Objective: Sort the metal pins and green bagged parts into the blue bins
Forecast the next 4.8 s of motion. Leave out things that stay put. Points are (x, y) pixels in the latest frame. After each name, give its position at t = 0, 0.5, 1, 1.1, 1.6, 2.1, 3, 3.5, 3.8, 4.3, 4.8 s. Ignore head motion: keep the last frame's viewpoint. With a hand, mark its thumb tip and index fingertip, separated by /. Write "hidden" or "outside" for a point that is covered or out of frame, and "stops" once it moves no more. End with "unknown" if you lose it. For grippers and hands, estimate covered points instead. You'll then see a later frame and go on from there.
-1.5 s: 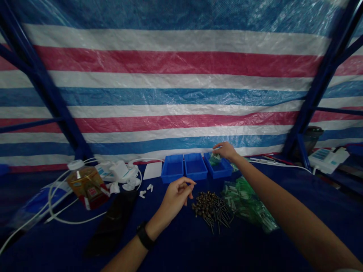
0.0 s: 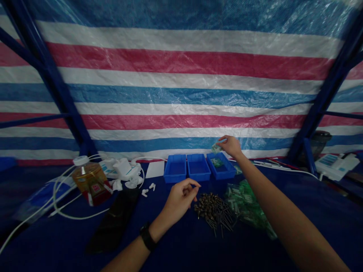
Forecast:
green bag of parts: (216, 148) (216, 161) (216, 161) (216, 161) hidden hidden hidden hidden hidden hidden hidden
green bag of parts: (238, 170) (240, 171) (241, 172) (241, 171) (217, 158) (215, 161) (218, 162) hidden hidden hidden hidden
green bag of parts: hidden hidden hidden hidden (249, 188) (249, 188) (253, 176) (219, 160) (216, 160) (215, 162) (216, 163)
right hand: (217, 145)/(218, 143) (217, 157)/(216, 159) (240, 174)/(234, 166) (240, 174)/(234, 169) (222, 156)/(218, 152) (217, 159)/(210, 154) (249, 166)/(251, 167) (220, 151)/(221, 152) (218, 151)/(219, 153) (222, 164)/(223, 165) (228, 162)/(228, 163)

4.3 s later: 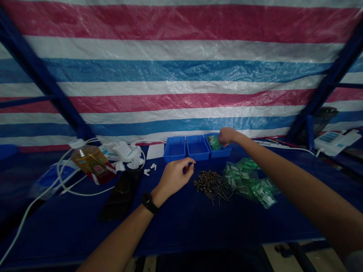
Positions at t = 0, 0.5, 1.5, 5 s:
left hand: (193, 165)/(196, 164) (192, 165)/(196, 163) (188, 159)/(191, 157) unknown
right hand: (221, 144)/(221, 144) (227, 141)/(226, 142) (220, 136)/(223, 139) (246, 155)/(246, 152)

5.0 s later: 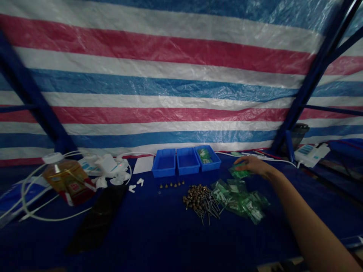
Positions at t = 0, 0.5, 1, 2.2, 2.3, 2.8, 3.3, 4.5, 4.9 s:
green bag of parts: (239, 172) (207, 151) (205, 153) stops
green bag of parts: hidden hidden hidden hidden hidden hidden hidden (208, 165) (201, 172)
right hand: (235, 167)/(234, 163) (208, 144)/(207, 141) (204, 144)/(200, 143) (202, 157)/(202, 158) (202, 157)/(201, 156) (202, 155)/(196, 151) (199, 148)/(196, 144) (213, 172)/(211, 159) (205, 172)/(206, 169)

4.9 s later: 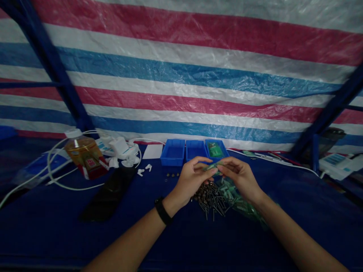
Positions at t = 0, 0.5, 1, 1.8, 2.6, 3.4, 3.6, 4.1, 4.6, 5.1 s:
green bag of parts: (213, 167) (237, 156) (216, 148) (213, 148) (219, 150) hidden hidden hidden hidden hidden
green bag of parts: (228, 185) (228, 185) (228, 185) (228, 185) (227, 182) (216, 149) stops
green bag of parts: hidden hidden hidden hidden hidden hidden hidden (257, 210) (256, 204) (269, 177)
left hand: (218, 170)/(212, 165) (211, 166)/(211, 170) (201, 165)/(203, 169) (202, 165)/(203, 171) (202, 165)/(203, 169) (202, 166)/(203, 171) (202, 167)/(202, 172) (202, 167)/(201, 173) (203, 167)/(203, 171) (203, 166)/(203, 170)
right hand: (217, 168)/(217, 165) (240, 152)/(242, 157) (218, 144)/(218, 145) (216, 157)/(211, 156) (229, 182)/(233, 180) (221, 144)/(219, 142) (215, 146)/(215, 143) (216, 146)/(218, 149) (251, 212)/(244, 196) (261, 164)/(263, 160)

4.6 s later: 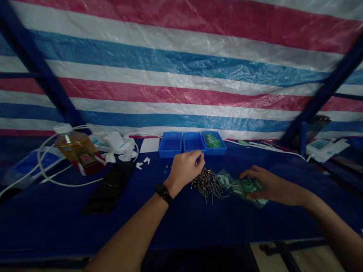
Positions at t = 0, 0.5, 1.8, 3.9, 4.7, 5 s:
green bag of parts: (252, 187) (263, 161) (213, 139) hidden hidden hidden
green bag of parts: (225, 180) (225, 180) (225, 180) (212, 139) (214, 139) hidden
green bag of parts: hidden (240, 185) (240, 185) (240, 185) (234, 130) (213, 139)
right hand: (247, 195)/(240, 181) (256, 150)/(257, 148) (224, 168)/(223, 161) (210, 131)/(211, 128) (226, 138)/(226, 131) (214, 135)/(213, 133)

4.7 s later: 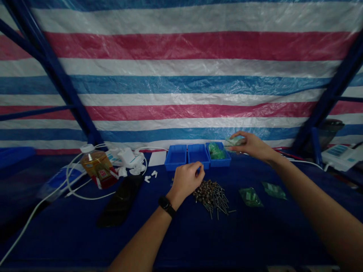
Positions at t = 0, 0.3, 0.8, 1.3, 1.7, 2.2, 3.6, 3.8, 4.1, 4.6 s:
green bag of parts: (235, 141) (217, 150) (216, 148) (216, 150) (218, 152) hidden hidden hidden hidden hidden
green bag of parts: (250, 197) (250, 197) (250, 197) (250, 197) (252, 199) (235, 133) (217, 150) (217, 150) (217, 150) hidden
green bag of parts: (275, 190) (275, 190) (275, 190) (275, 190) (275, 190) (275, 190) (275, 190) (275, 190) (267, 174) (217, 149)
right hand: (228, 150)/(228, 142) (217, 146)/(216, 144) (218, 144)/(217, 142) (217, 144)/(218, 143) (249, 205)/(244, 193) (223, 137)/(230, 128) (236, 143)/(237, 142) (254, 163)/(254, 158) (259, 173)/(256, 172) (218, 144)/(221, 148)

